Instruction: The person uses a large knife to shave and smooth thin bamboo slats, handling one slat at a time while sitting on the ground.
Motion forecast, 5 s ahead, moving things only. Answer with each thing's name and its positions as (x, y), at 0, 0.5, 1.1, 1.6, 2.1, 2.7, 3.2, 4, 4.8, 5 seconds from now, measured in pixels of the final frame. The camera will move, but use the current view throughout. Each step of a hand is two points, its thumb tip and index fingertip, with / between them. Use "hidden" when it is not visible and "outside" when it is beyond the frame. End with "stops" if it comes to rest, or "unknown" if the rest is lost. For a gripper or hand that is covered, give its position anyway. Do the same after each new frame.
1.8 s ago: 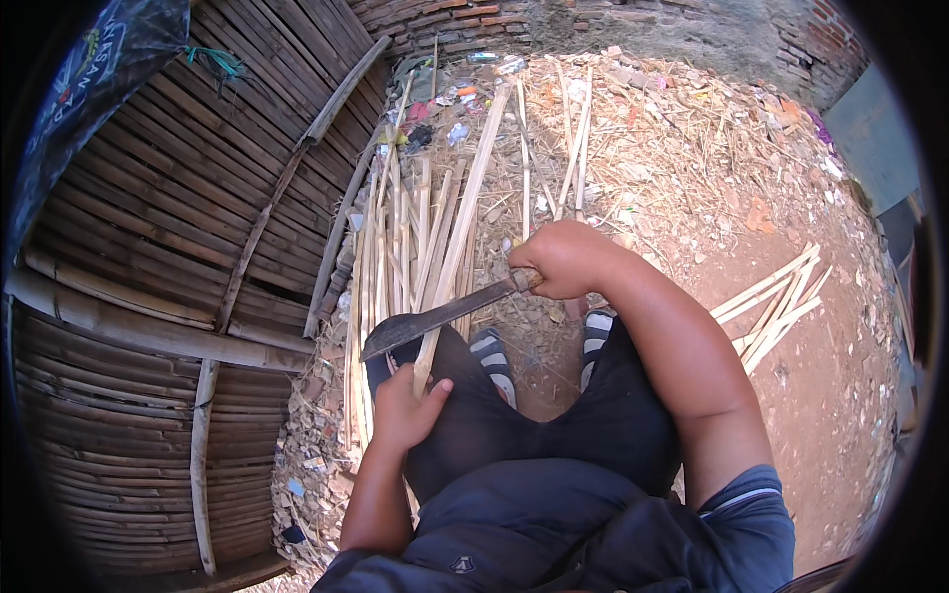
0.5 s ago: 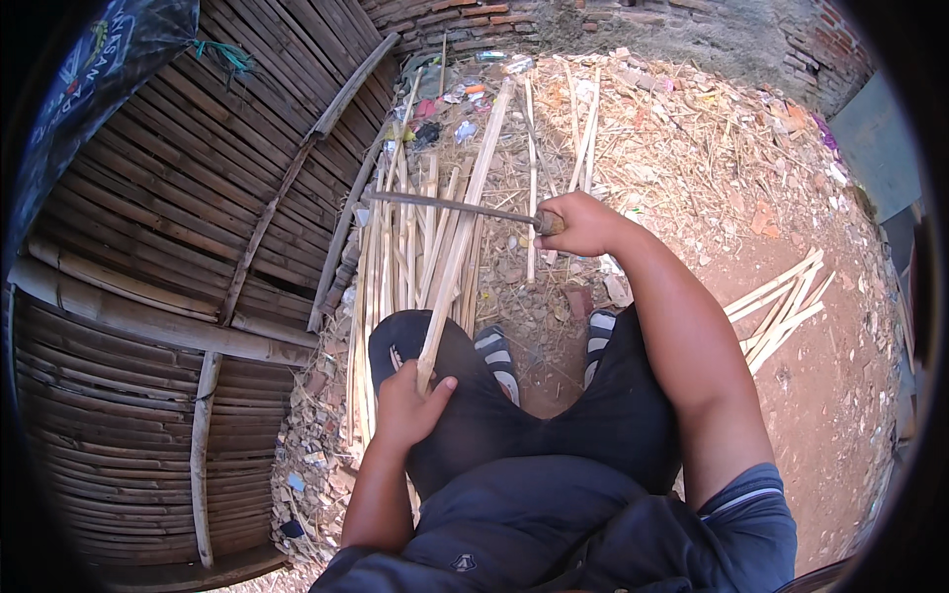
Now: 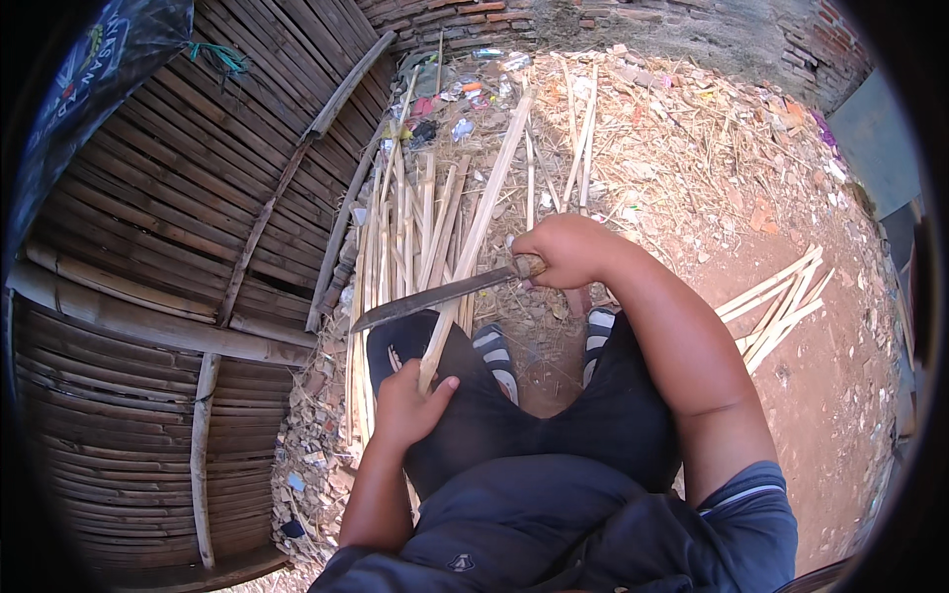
large knife with wooden handle: (449, 291) (448, 271) (479, 184) (469, 196) (465, 226) (510, 150) (516, 145) (465, 274) (507, 148) (477, 205)
long pale bamboo slat: (477, 231) (465, 227) (475, 231) (462, 227) (462, 228) (461, 225) (468, 231) (452, 224) stops
right hand: (532, 279)/(528, 259) (532, 271)/(531, 252) (546, 232)/(551, 215) (544, 243)/(551, 226) (545, 257)/(550, 236) (562, 206)/(572, 190) (563, 212)/(572, 195) (551, 263)/(549, 236) (552, 215)/(560, 197) (552, 246)/(555, 224)

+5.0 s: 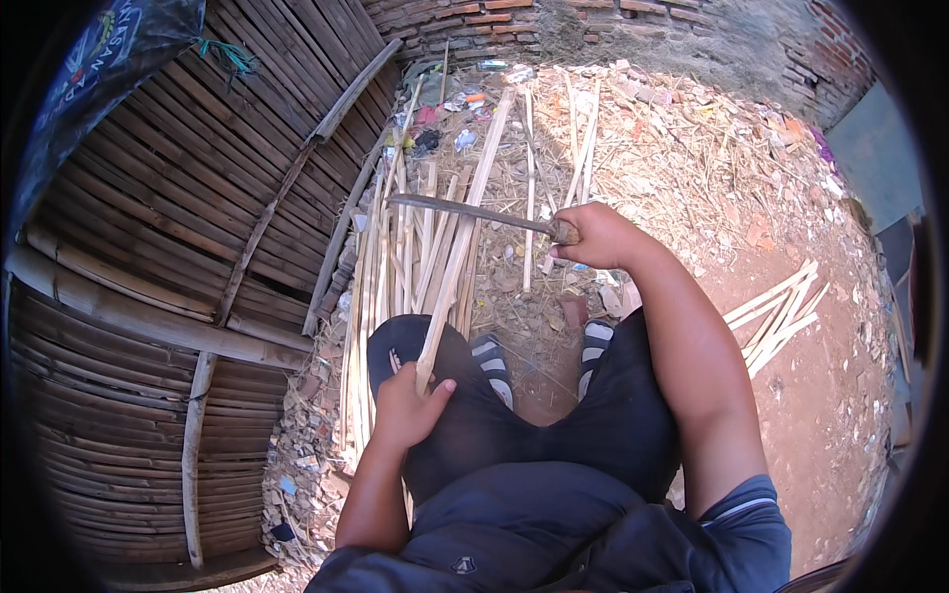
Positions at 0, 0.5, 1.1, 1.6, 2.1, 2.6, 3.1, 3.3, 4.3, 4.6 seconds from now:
large knife with wooden handle: (483, 213) (496, 193) (484, 203) (509, 179) (537, 145) (481, 185) (508, 145) (448, 312) (493, 186) (467, 243)
right hand: (555, 257)/(560, 236) (559, 247)/(566, 228) (553, 252)/(555, 230) (554, 240)/(561, 222) (582, 205)/(587, 190) (556, 225)/(551, 211) (563, 211)/(569, 199) (541, 273)/(533, 259) (559, 235)/(566, 216) (548, 261)/(550, 241)

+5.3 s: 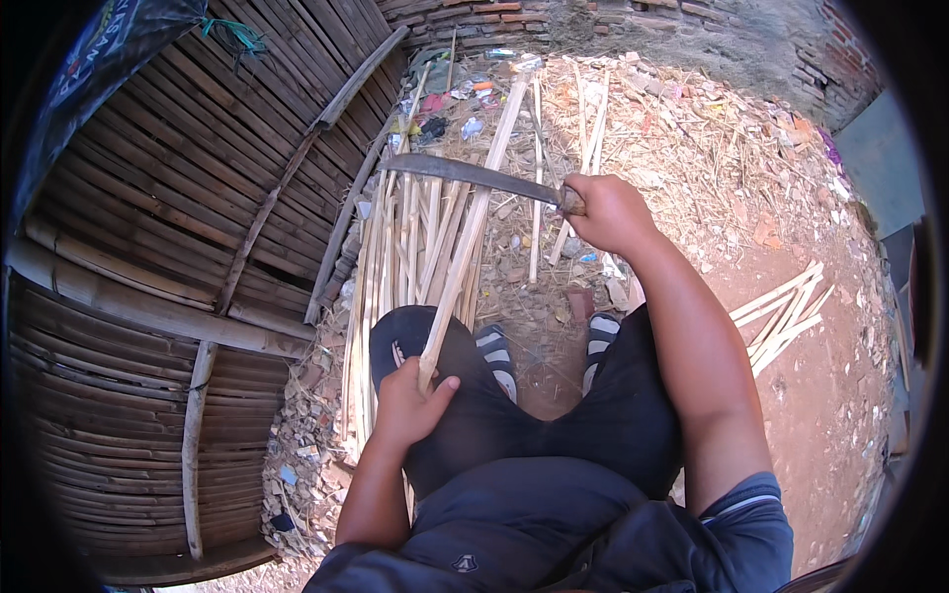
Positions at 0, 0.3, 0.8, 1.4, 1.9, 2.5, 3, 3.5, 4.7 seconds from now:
large knife with wooden handle: (483, 176) (472, 255) (473, 242) (484, 245) (494, 220) (553, 132) (543, 142) (532, 162) (555, 134)
long pale bamboo slat: (473, 225) (479, 225) (471, 258) (472, 267) (476, 263) (478, 268) (478, 272) (485, 265) (488, 267)
left hand: (454, 381)/(431, 379) (456, 388)/(432, 382) (443, 418)/(423, 420) (443, 418)/(423, 414) stops
right hand: (572, 220)/(571, 204) (569, 250)/(561, 232) (563, 244)/(563, 222) (571, 248)/(574, 227) (575, 240)/(581, 217) (592, 199)/(602, 185) (588, 204)/(595, 190) (593, 219)/(598, 197) (605, 202)/(612, 185)

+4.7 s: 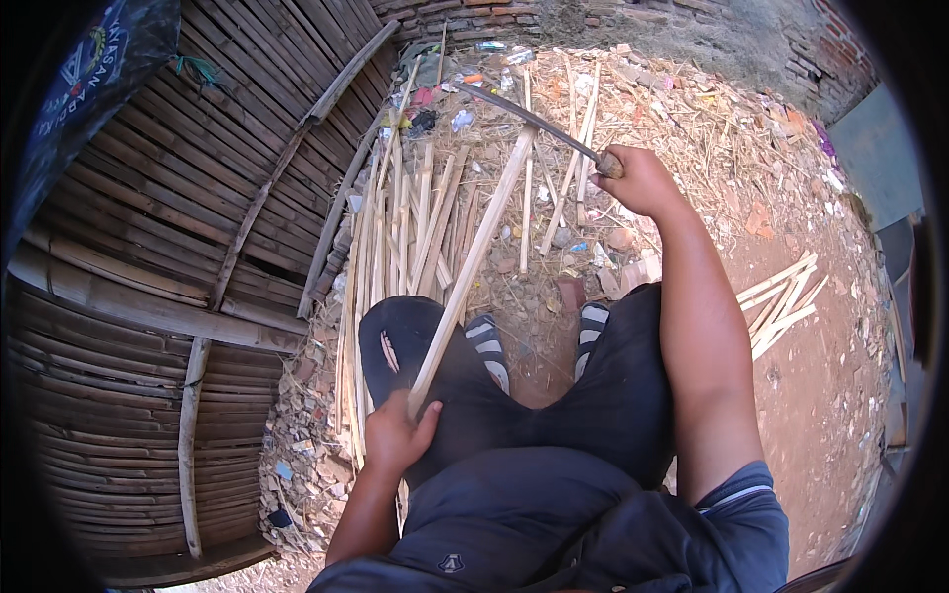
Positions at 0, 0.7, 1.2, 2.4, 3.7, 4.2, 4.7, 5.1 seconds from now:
large knife with wooden handle: (540, 123) (484, 189) (477, 177) (474, 169) (449, 247) (431, 237) (432, 266) (457, 226)
long pale bamboo slat: (474, 256) (454, 238) (445, 228) (459, 210) (458, 217) (446, 213) (465, 217) (477, 215)
left hand: (435, 404)/(414, 403) (414, 412)/(406, 406) (422, 396)/(405, 382) (443, 390)/(424, 370) (449, 372)/(429, 356) stops
right hand: (591, 189)/(598, 172) (581, 202)/(580, 181) (575, 204)/(571, 187) (561, 210)/(569, 197) (529, 258)/(526, 236) (514, 257)/(509, 233) (528, 259)/(520, 245) (545, 240)/(546, 225)

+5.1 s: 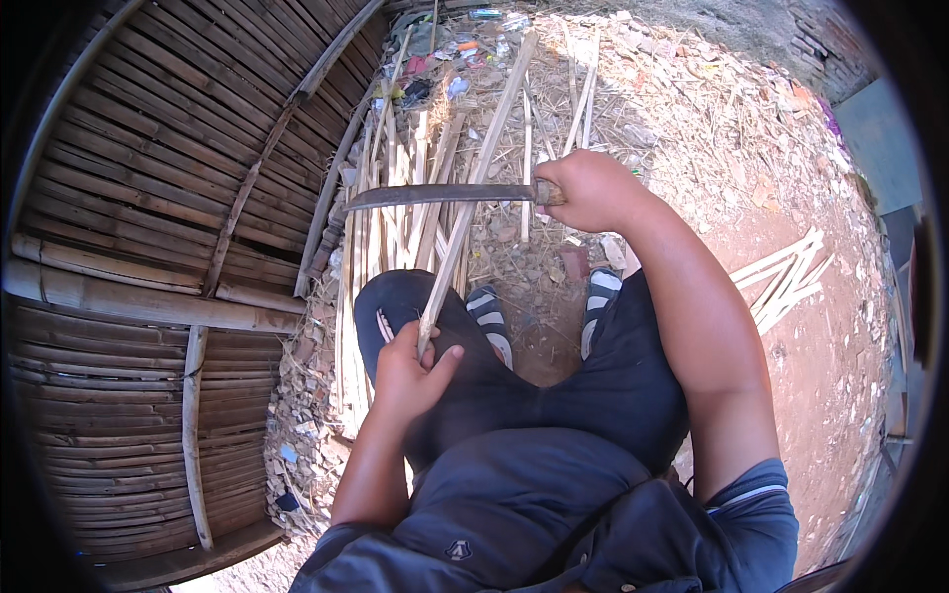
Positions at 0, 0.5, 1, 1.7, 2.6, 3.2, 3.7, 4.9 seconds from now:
large knife with wooden handle: (455, 193) (461, 199) (449, 240) (453, 183) (438, 243) (456, 165) (453, 163) (538, 81)
long pale bamboo slat: (476, 181) (476, 178) (469, 183) (457, 185) (465, 184) (446, 179) (450, 177) (476, 186)
left hand: (455, 350)/(432, 335) (452, 353)/(432, 335) (439, 368)/(410, 346) (439, 367)/(412, 346) (447, 358)/(422, 342) (443, 356)/(420, 341) (445, 355)/(419, 341) (456, 353)/(425, 334)
right hand: (550, 207)/(550, 191) (572, 202)/(559, 183) (554, 222)/(543, 199) (545, 206)/(543, 183) (546, 220)/(533, 202) (546, 204)/(544, 183) (545, 191)/(548, 173) (590, 150)/(594, 132)

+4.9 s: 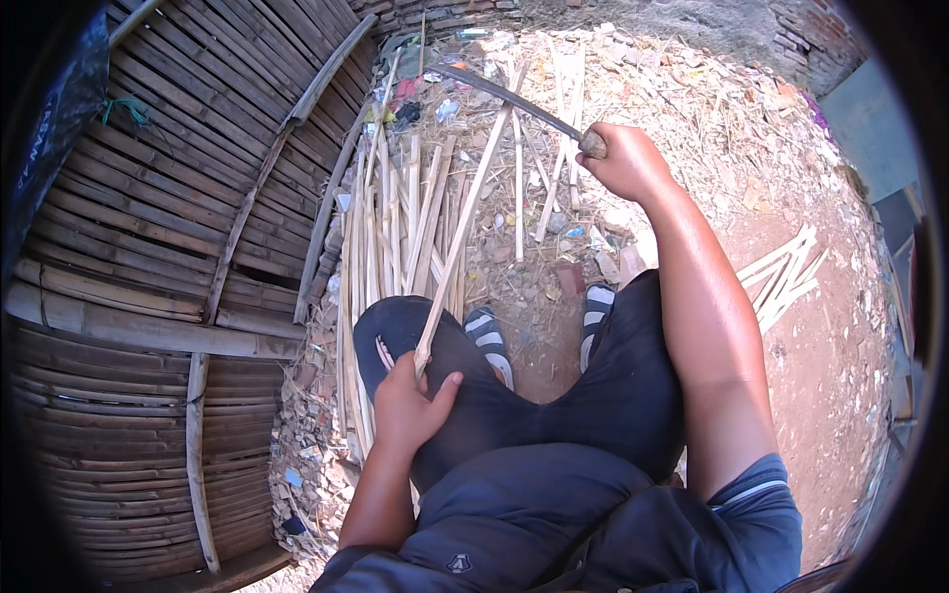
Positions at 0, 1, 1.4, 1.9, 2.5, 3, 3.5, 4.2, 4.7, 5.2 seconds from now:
large knife with wooden handle: (523, 104) (483, 124) (456, 226) (453, 236) (489, 135) (483, 162) (483, 164) (450, 263) (441, 290) (443, 276)
long pale bamboo slat: (467, 212) (452, 202) (455, 208) (459, 205) (469, 213) (471, 214) (455, 227) (449, 249) (444, 242) (435, 239)
left hand: (455, 376)/(424, 359) (446, 378)/(418, 364) (448, 377)/(421, 364) (450, 376)/(423, 364) (452, 377)/(424, 364) (454, 376)/(425, 363) (447, 376)/(422, 365) (461, 355)/(442, 342) (454, 353)/(439, 338) (451, 355)/(435, 341)
right hand: (577, 170)/(581, 152) (562, 172)/(565, 160) (554, 217)/(548, 200) (554, 213)/(543, 200) (576, 168)/(575, 158) (565, 198)/(569, 180) (567, 208)/(572, 186) (539, 255)/(534, 235) (529, 262)/(520, 244) (531, 254)/(524, 238)

